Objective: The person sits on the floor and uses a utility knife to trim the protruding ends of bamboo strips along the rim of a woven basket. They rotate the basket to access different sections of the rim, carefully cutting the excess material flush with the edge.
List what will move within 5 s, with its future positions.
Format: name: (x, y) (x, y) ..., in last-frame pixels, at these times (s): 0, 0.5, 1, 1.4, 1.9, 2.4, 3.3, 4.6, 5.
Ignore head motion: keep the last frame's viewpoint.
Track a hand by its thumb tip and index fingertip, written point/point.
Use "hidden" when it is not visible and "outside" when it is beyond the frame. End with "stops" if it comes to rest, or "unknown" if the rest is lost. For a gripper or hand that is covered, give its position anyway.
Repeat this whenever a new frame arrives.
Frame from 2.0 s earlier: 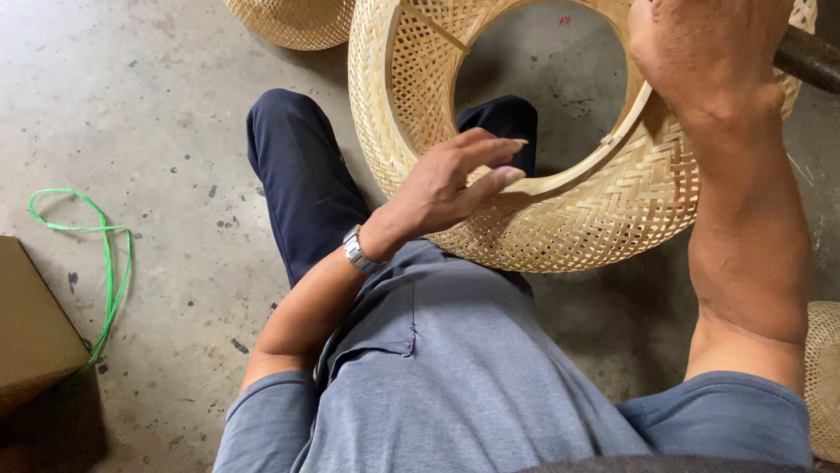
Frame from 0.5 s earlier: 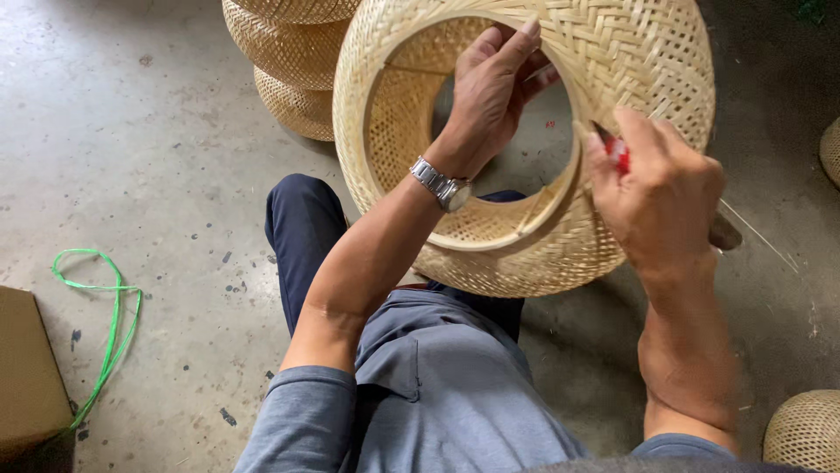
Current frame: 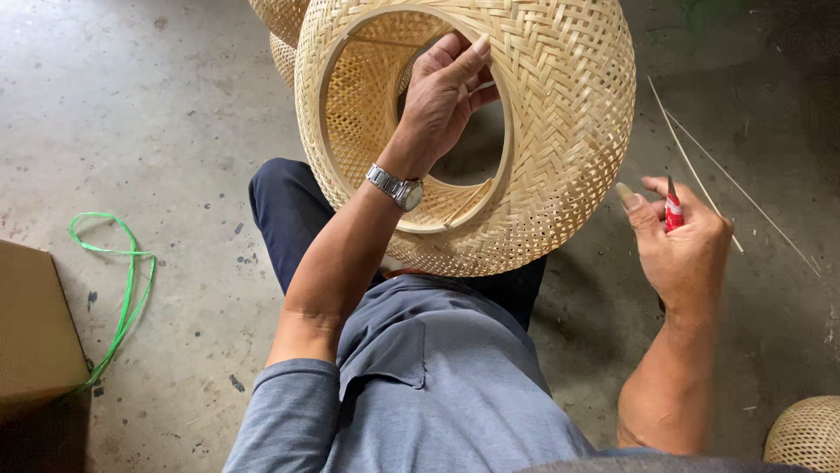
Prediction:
woven bamboo basket: (466, 102) (466, 120) (465, 115) (475, 121) (486, 122) (500, 124) (505, 126) (502, 123) (480, 114)
knife with red wrap and wooden handle: (673, 214) (627, 211) (607, 227) (668, 206) (608, 189) (601, 180) (594, 191) (596, 194) (577, 184)
left hand: (480, 43)/(498, 37) (456, 54)/(473, 42) (463, 74)/(472, 38) (488, 134)/(493, 80) (510, 156)/(519, 133) (532, 179)/(533, 153) (545, 200)/(543, 167) stops
right hand: (627, 192)/(648, 185) (603, 195)/(628, 164) (587, 207)/(608, 173) (637, 200)/(636, 183) (602, 210)/(603, 155) (602, 208)/(607, 171) (605, 212)/(628, 188) (613, 214)/(643, 199) (637, 202)/(649, 193)

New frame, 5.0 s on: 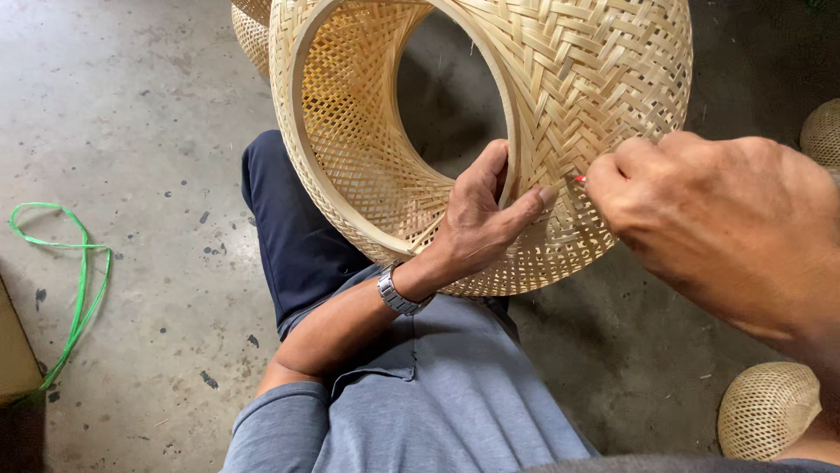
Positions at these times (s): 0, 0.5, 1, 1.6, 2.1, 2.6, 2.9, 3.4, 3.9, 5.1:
woven bamboo basket: (482, 105) (505, 115) (503, 115) (504, 114) (501, 112) (506, 114) (508, 114) (512, 117) (521, 119) (519, 122)
knife with red wrap and wooden handle: (581, 180) (629, 176) (633, 200) (626, 202) (613, 201) (633, 203) (626, 189) (577, 193) (604, 195) (634, 187)
left hand: (550, 191)/(540, 166) (539, 184)/(538, 137) (538, 174)/(539, 136) (540, 176)/(541, 137) (538, 173)/(541, 129) (547, 178)/(547, 126) (549, 181)/(550, 128) (549, 183)/(552, 125) (551, 188)/(557, 129) (550, 188)/(552, 135)
right hand: (641, 199)/(654, 190) (621, 197)/(627, 164) (593, 226)/(596, 174) (590, 228)/(588, 177) (592, 217)/(585, 175) (599, 228)/(597, 176) (608, 205)/(606, 154) (605, 168)/(603, 158) (599, 197)/(588, 168) (611, 197)/(610, 155)

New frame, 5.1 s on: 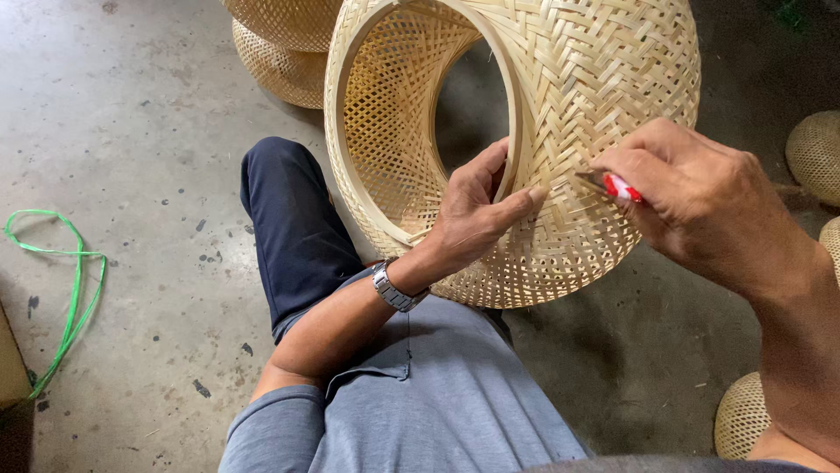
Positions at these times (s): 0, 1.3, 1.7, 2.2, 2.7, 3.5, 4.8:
woven bamboo basket: (512, 127) (501, 118) (487, 117) (480, 111) (481, 113) (475, 112) (472, 107)
knife with red wrap and wooden handle: (622, 189) (588, 202) (576, 192) (611, 197) (612, 197) (569, 190) (544, 208)
left hand: (541, 191)/(543, 140) (549, 197)/(548, 139) (544, 191)/(540, 134) (540, 178)/(536, 130) (542, 181)/(537, 133) (544, 184)/(532, 125) (512, 192)/(516, 131)
right hand: (601, 199)/(599, 159) (631, 226)/(628, 198) (619, 207)/(644, 220) (603, 204)/(596, 174) (611, 208)/(601, 173) (606, 201)/(626, 199) (539, 210)/(529, 179)

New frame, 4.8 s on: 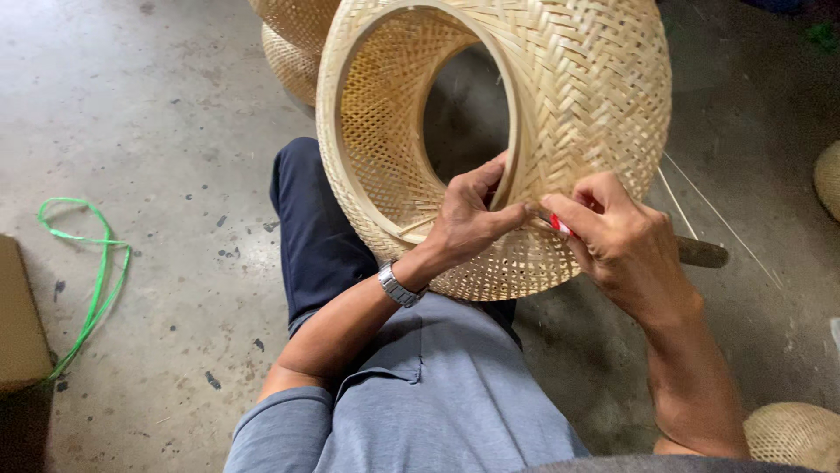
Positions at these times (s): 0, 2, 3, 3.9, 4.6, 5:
woven bamboo basket: (495, 125) (502, 83) (516, 118) (515, 129) stops
knife with red wrap and wooden handle: (562, 225) hidden (640, 244) (608, 253) (570, 244) (598, 233)
left hand: (531, 208)/(536, 149) (539, 170)/(550, 144) (481, 56)/(553, 79) (555, 127)/(567, 90) stops

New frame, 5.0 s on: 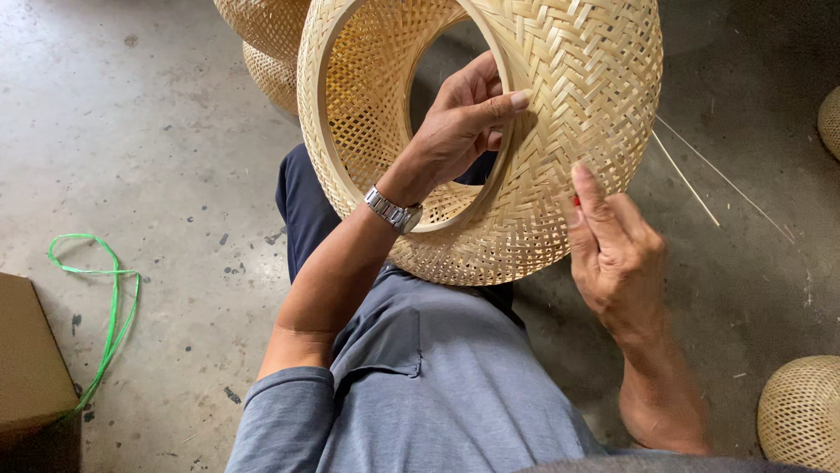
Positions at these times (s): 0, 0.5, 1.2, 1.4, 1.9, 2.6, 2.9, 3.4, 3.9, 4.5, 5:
woven bamboo basket: (479, 108) (478, 108) (477, 107) (479, 106) (474, 104) (441, 92) (449, 111) (451, 116) (448, 115) (453, 112) (456, 118)
knife with red wrap and wooden handle: (577, 204) (548, 214) (633, 206) (625, 221) (561, 221) (620, 185) (588, 191) (551, 177) (609, 141) (627, 205) (616, 228)
left hand: (522, 96)/(535, 65) (520, 98)/(533, 68) (512, 86)/(530, 73) (507, 81)/(527, 80) (517, 79)/(538, 71) (494, 116)/(510, 108) (490, 156)/(497, 116) (501, 165)/(507, 129) (496, 160)/(504, 123) (441, 91)/(466, 60) (440, 68)/(465, 55)
right hand: (555, 217)/(567, 169) (538, 232)/(548, 168) (616, 199)/(649, 158) (600, 213)/(640, 160) (540, 231)/(572, 164) (606, 186)/(629, 140) (571, 205)/(583, 145) (544, 202)/(538, 126) (590, 128)/(600, 75) (625, 165)/(612, 165) (619, 182)/(594, 181)

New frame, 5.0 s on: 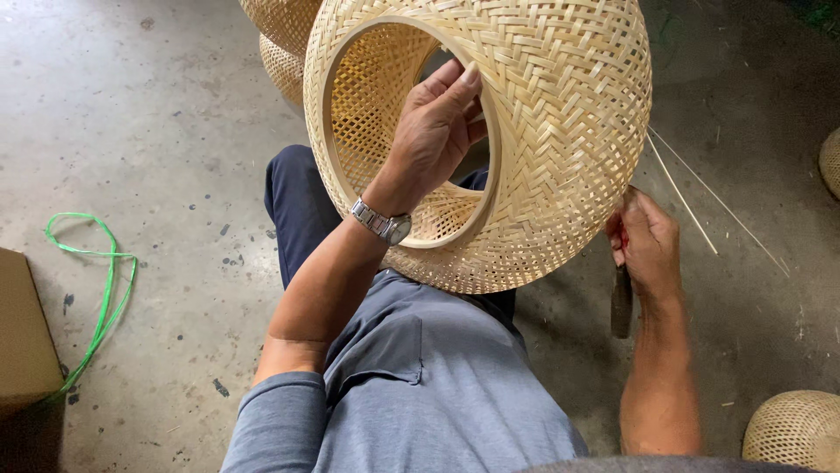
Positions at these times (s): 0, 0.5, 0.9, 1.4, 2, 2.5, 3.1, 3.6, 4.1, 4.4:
woven bamboo basket: (478, 124) (464, 104) (469, 108) (472, 108) (465, 110) (478, 122) (500, 104) (495, 100) (480, 93) (487, 118)
knife with red wrap and wooden handle: (623, 243) (625, 248) (602, 205) (537, 181) (535, 179) (613, 175) (659, 227) (619, 234) (614, 191) (608, 189)
left hand: (467, 72)/(493, 62) (492, 124)/(512, 113) (511, 164)/(531, 149) (519, 183)/(529, 165) (479, 108)/(499, 94) (486, 68)/(513, 60) (573, 150)/(553, 91) (566, 134)/(545, 73) (529, 133)/(519, 83) (525, 167)/(520, 97)
right hand: (631, 198)/(605, 195) (631, 194)/(625, 178) (558, 183)/(591, 147) (505, 176)/(540, 157) (513, 172)/(539, 162) (605, 181)/(614, 135) (642, 195)/(616, 177) (642, 219)/(603, 203) (604, 205)/(607, 168) (588, 203)/(597, 165)

